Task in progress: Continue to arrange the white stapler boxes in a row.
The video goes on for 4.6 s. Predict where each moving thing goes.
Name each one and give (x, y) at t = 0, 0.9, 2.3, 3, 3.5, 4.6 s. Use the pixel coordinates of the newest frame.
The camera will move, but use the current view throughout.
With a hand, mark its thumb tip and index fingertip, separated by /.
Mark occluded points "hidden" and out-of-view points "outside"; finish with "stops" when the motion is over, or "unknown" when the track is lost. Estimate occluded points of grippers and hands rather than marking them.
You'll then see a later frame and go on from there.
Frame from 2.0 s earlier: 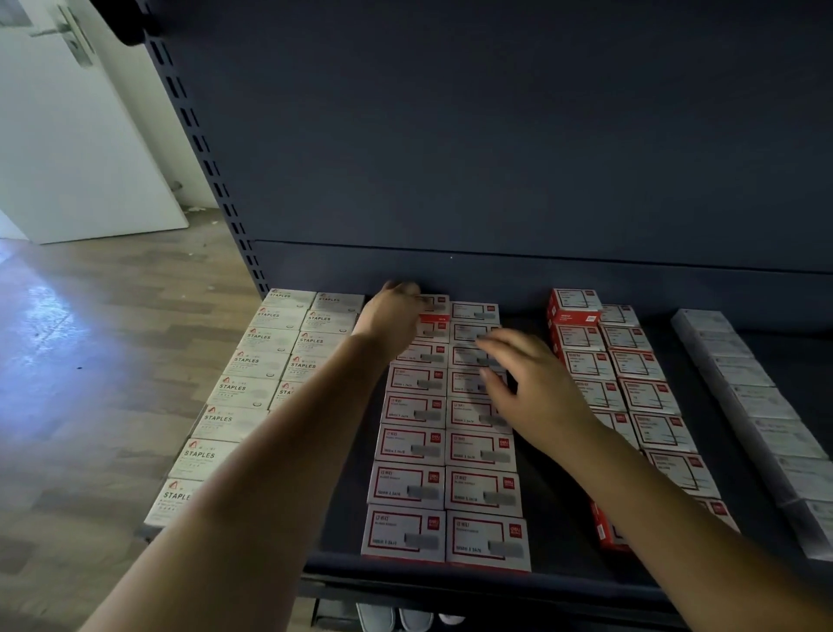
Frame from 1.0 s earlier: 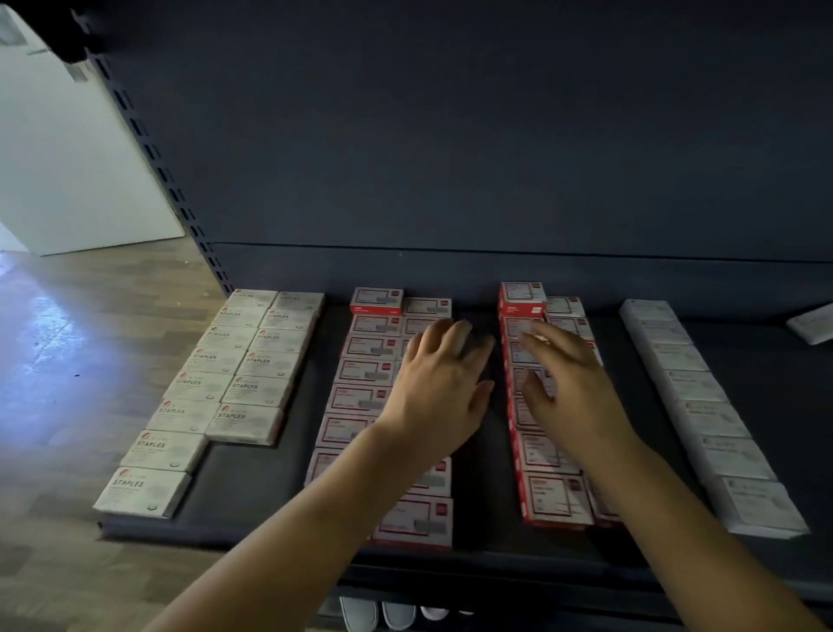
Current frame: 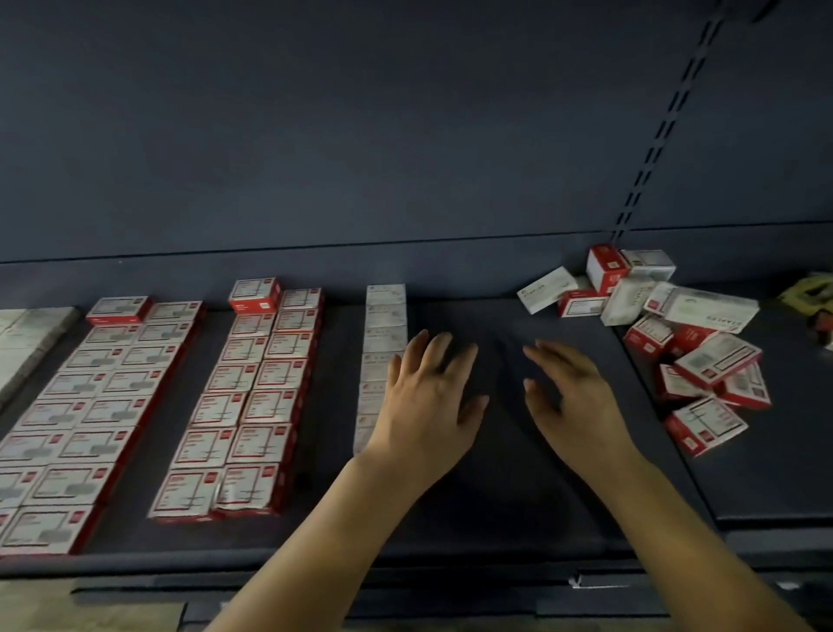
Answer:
chunky red and white box: (607, 267) (599, 264) (507, 378) (434, 395) (322, 359) (301, 291)
left hand: (485, 387)/(474, 328) (528, 345)/(519, 313) (485, 383)/(494, 347) (403, 397)/(405, 374) (261, 367)/(276, 350) (243, 318)/(256, 291)
right hand: (529, 386)/(527, 349) (613, 263)/(613, 258) (527, 392)/(529, 354) (434, 434)/(437, 360) (315, 390)/(318, 334) (292, 300)/(296, 282)

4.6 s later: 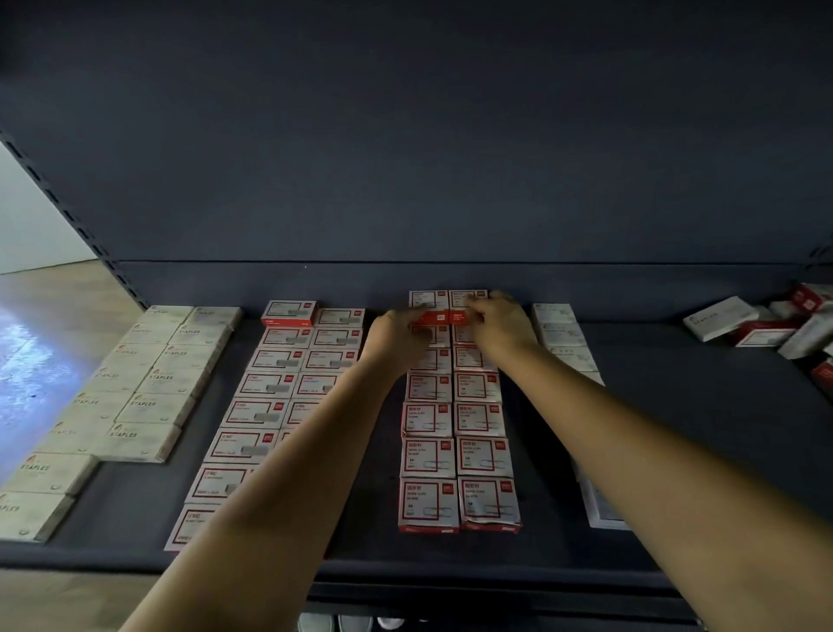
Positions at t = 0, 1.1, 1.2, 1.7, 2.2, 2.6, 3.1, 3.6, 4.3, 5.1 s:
white STAPLES box: outside outside outside (816, 331) (815, 340) (814, 347) (771, 389) (695, 380) (680, 408) (387, 445)
left hand: (424, 329)/(428, 302) (666, 405)/(646, 352) (702, 400)/(679, 348) (804, 353)/(786, 313) (804, 381)/(789, 343) (788, 387)/(775, 345) (801, 385)/(828, 374) (723, 388)/(720, 380) (676, 414)/(666, 367) (386, 476)/(379, 427)
right hand: (468, 313)/(464, 295) (691, 417)/(681, 378) (725, 415)/(716, 378) outside outside outside (829, 367)/outside (758, 386)/(750, 351) (730, 402)/(743, 390) (379, 431)/(371, 426)

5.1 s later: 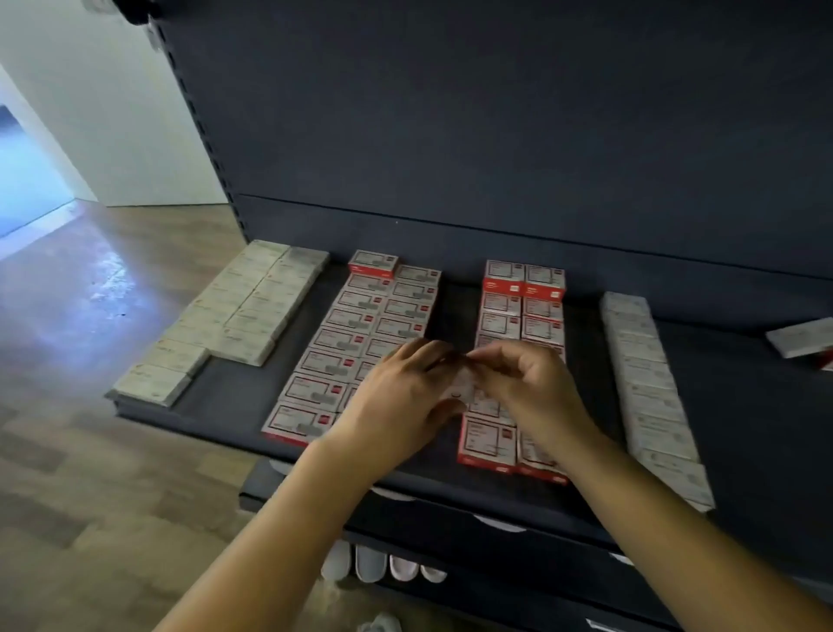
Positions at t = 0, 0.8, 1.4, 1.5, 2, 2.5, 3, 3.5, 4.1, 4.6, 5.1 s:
white STAPLES box: (461, 382) (229, 378) (231, 372) (228, 372) (223, 367) stops
left hand: (456, 408)/(456, 365) (224, 396)/(251, 377) (209, 392)/(245, 372) (212, 388)/(245, 375) (380, 380)/(385, 352) (586, 408)/(578, 380) (755, 443)/(728, 414) outside (831, 425)/(819, 393) outside outside
right hand: (461, 364)/(455, 358) (305, 364)/(303, 345) (307, 373)/(303, 353) (311, 375)/(307, 356) (425, 381)/(423, 354) (647, 423)/(642, 395) outside outside outside outside outside

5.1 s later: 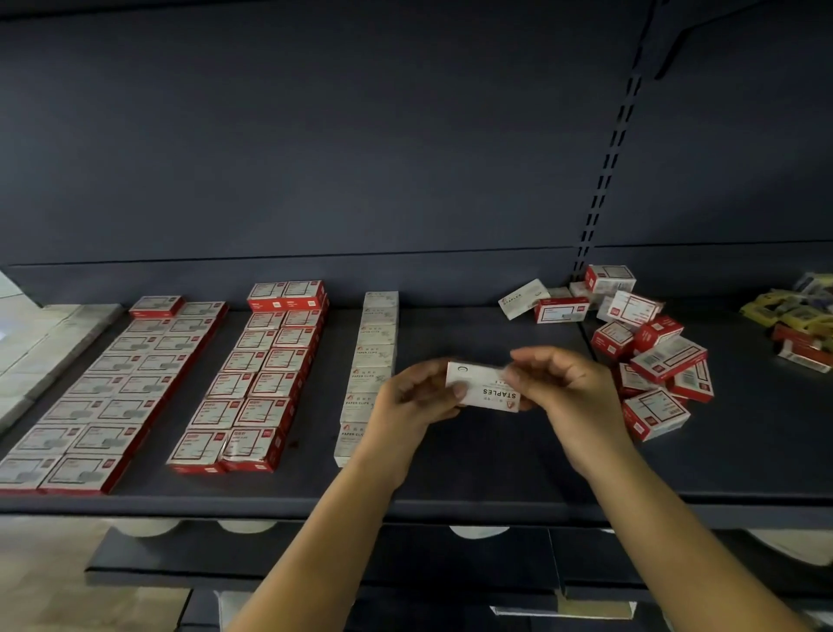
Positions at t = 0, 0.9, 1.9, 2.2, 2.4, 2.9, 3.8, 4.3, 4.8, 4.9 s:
white STAPLES box: (483, 387) (452, 415) (474, 363) (454, 358) (425, 365) (266, 377) outside outside outside outside
left hand: (466, 389)/(469, 368) (443, 364)/(457, 366) (436, 368)/(446, 349) (419, 366)/(426, 349) (387, 374)/(394, 358) (233, 404)/(236, 357) outside outside outside outside/(5, 453)
right hand: (502, 373)/(508, 354) (455, 377)/(438, 358) (495, 367)/(502, 342) (482, 367)/(480, 333) (441, 369)/(449, 339) (266, 388)/(278, 361) outside outside outside (10, 456)/(20, 440)

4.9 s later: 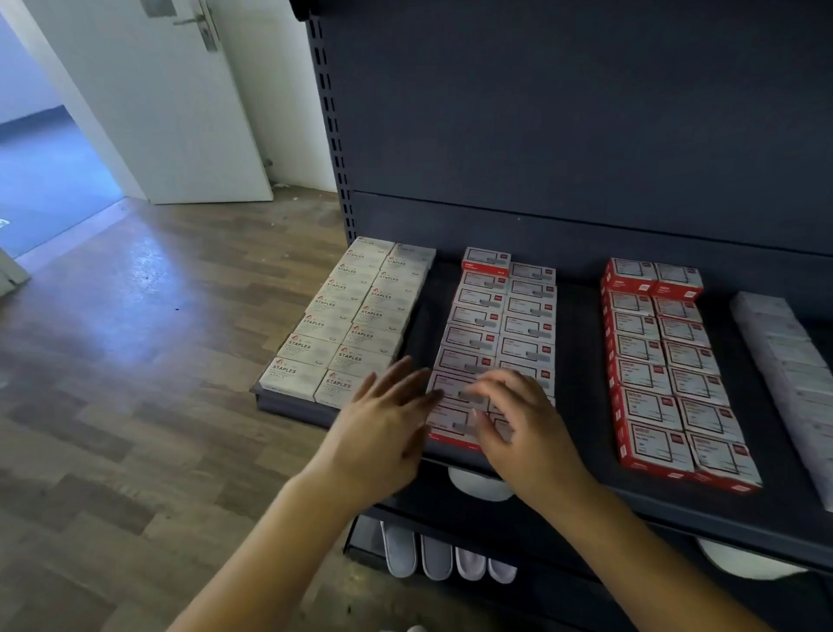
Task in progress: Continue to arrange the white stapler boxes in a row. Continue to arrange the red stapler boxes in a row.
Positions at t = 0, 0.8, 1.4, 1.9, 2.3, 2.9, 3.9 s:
left hand: (418, 433)/(437, 399) (798, 458)/(774, 420) outside outside outside outside outside
right hand: (473, 410)/(465, 392) outside/(806, 412) outside outside outside outside outside

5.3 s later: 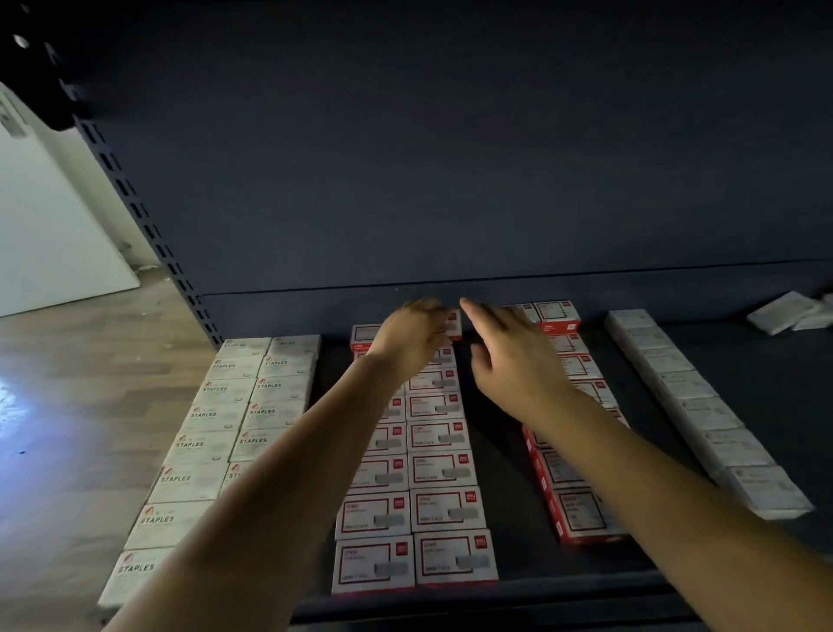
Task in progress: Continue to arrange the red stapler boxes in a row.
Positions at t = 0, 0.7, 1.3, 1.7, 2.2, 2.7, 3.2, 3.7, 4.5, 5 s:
flat red and white staple box: (440, 324) (427, 333) stops
left hand: (444, 326)/(452, 307) (406, 339)/(416, 322) (395, 330)/(401, 324) (356, 343)/(357, 341) (366, 335)/(365, 328) (591, 341)/(588, 307) (779, 352)/(755, 322) outside outside outside
right hand: (472, 345)/(463, 292) (463, 349)/(456, 299) (464, 361)/(455, 313) (456, 367)/(444, 325) (468, 374)/(457, 334) (645, 356)/(642, 333) (827, 354)/(814, 324) outside outside outside

